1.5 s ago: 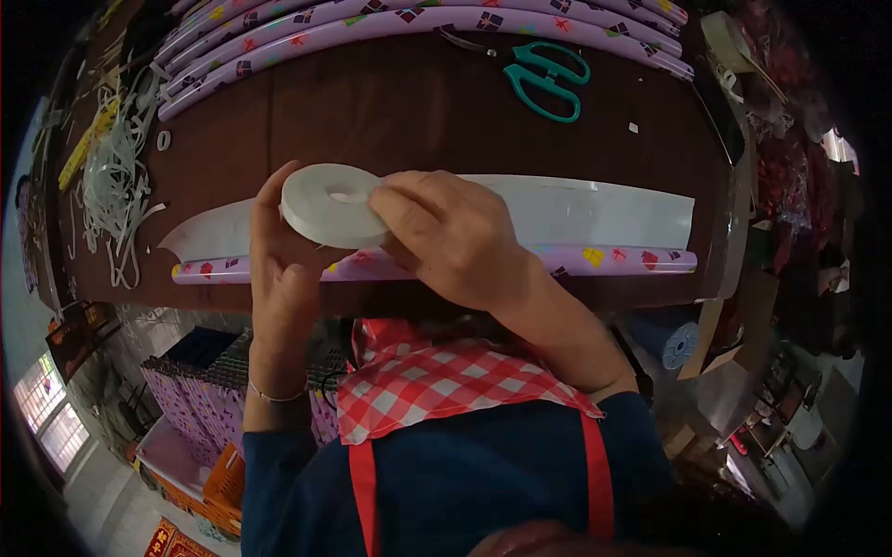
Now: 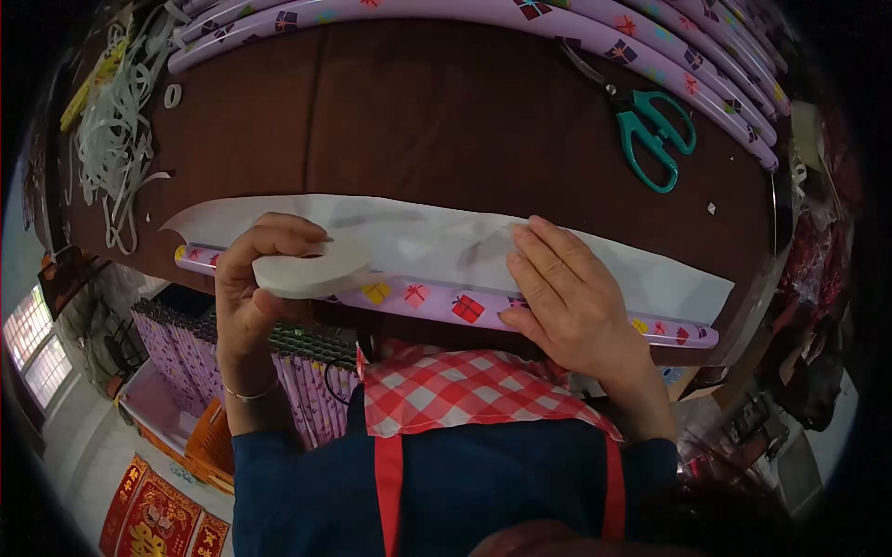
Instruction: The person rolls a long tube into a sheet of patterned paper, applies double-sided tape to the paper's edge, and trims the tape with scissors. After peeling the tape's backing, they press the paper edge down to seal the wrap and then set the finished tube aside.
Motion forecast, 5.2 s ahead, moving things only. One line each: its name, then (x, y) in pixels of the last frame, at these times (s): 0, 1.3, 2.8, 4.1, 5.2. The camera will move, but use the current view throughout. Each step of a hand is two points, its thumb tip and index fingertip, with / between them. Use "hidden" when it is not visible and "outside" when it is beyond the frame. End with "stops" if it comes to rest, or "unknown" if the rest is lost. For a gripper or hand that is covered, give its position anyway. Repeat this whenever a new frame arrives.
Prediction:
white double-sided tape roll: (312, 266) (224, 227) (212, 224) (221, 225) (204, 227)
left hand: (266, 317)/(304, 249) (240, 235)/(247, 205) (185, 230)/(217, 209) (179, 210)/(208, 205) (209, 208)/(210, 210)

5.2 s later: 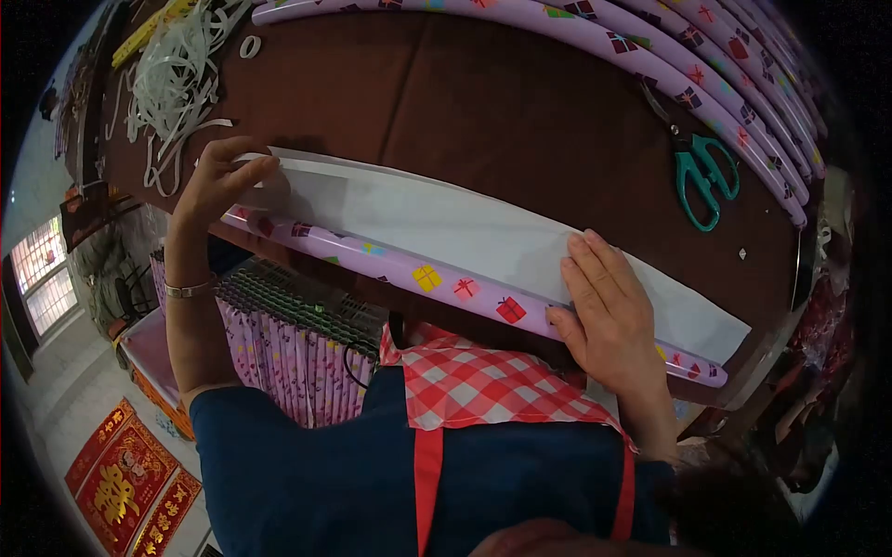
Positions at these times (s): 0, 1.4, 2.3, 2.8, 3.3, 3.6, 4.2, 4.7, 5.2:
white double-sided tape roll: (261, 181) (268, 180) (271, 180) (276, 179) (274, 179) (274, 174) (312, 189) stops
tube in purple patterned paper: (438, 277) (438, 277) (438, 277) (438, 277) (438, 277) (438, 274) (505, 282) (513, 267) (513, 267)
left hand: (271, 162)/(269, 166) (290, 158)/(274, 153) (291, 157)/(270, 150) (296, 156)/(275, 143) (299, 151)/(272, 142) (295, 147)/(264, 134) (301, 194)/(307, 148) (313, 195)/(312, 146) (318, 193)/(341, 145)
right hand: (559, 312)/(566, 262) (553, 312)/(564, 264) (559, 311)/(567, 264) (553, 310)/(567, 266) (539, 322)/(554, 287) (500, 326)/(491, 295) (567, 341)/(566, 311) (379, 270)/(380, 199) (377, 272)/(383, 201)

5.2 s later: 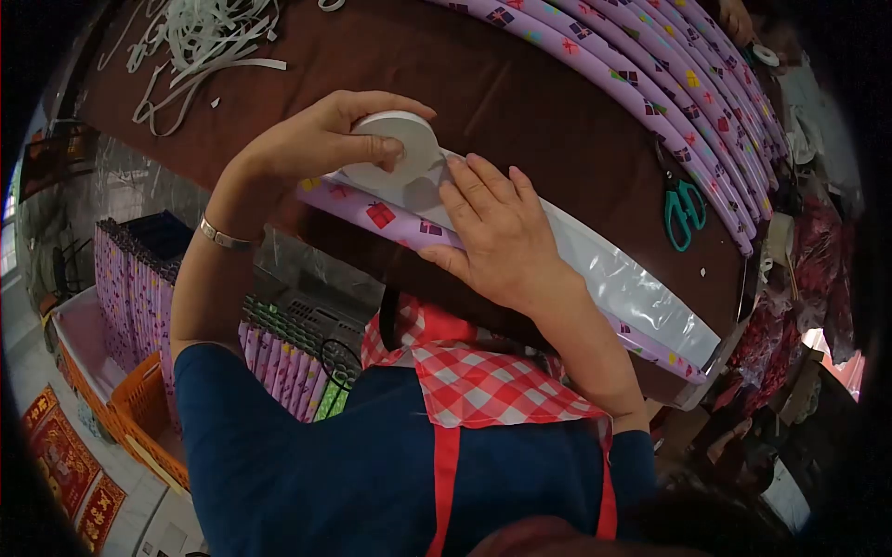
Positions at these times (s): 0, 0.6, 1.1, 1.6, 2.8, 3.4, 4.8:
white double-sided tape roll: (394, 153) (292, 113) (295, 113) (301, 104) (296, 108) (280, 127) (305, 119)
left hand: (404, 155)/(427, 119) (308, 111)/(308, 91) (313, 115)/(295, 104) (327, 104)/(303, 100) (323, 112)/(300, 99) (295, 156)/(281, 115) (327, 120)/(321, 104)

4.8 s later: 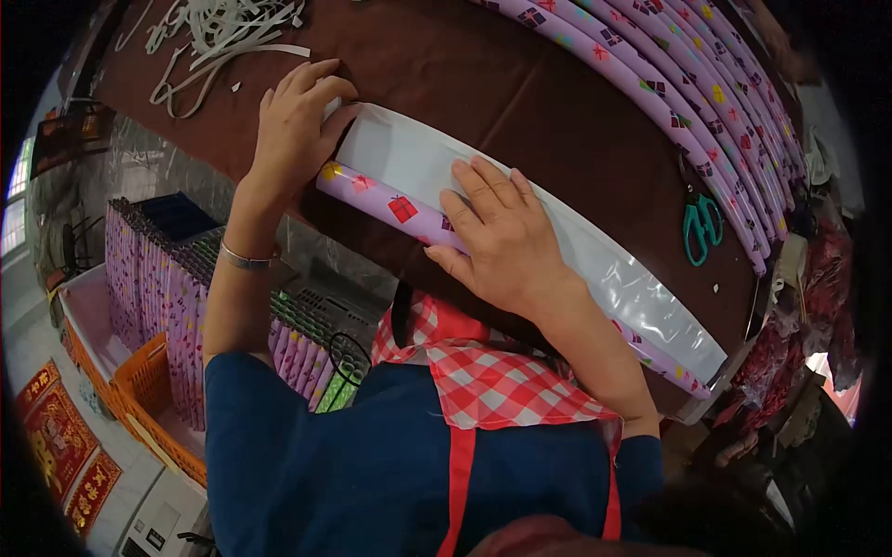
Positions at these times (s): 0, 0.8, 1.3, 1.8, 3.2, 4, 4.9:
white double-sided tape roll: (329, 109) (315, 131) (305, 147) stops
teal-handled scissors: (695, 207) (695, 207) (695, 207) (695, 207) (695, 207) (695, 207) (546, 71)
left hand: (351, 110)/(346, 94) (364, 77)/(360, 77) (351, 94)/(335, 90) (357, 100)/(338, 90) (354, 97)/(341, 96) (350, 99)/(351, 84) (349, 86)/(347, 80)

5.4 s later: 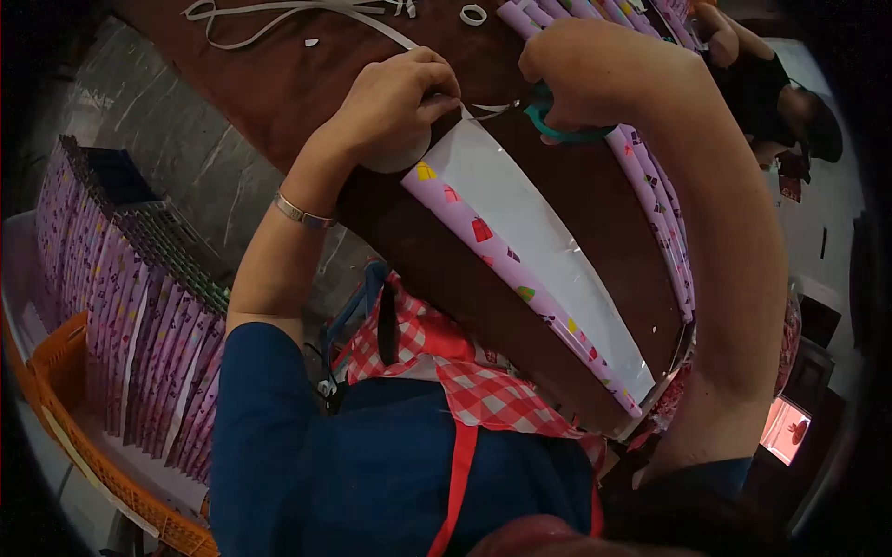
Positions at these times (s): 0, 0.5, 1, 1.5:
teal-handled scissors: (534, 107) (516, 105) (510, 108) (527, 113)
right hand: (563, 128)/(549, 87) (549, 112)/(535, 86) (545, 103)/(533, 85) (552, 109)/(534, 90)

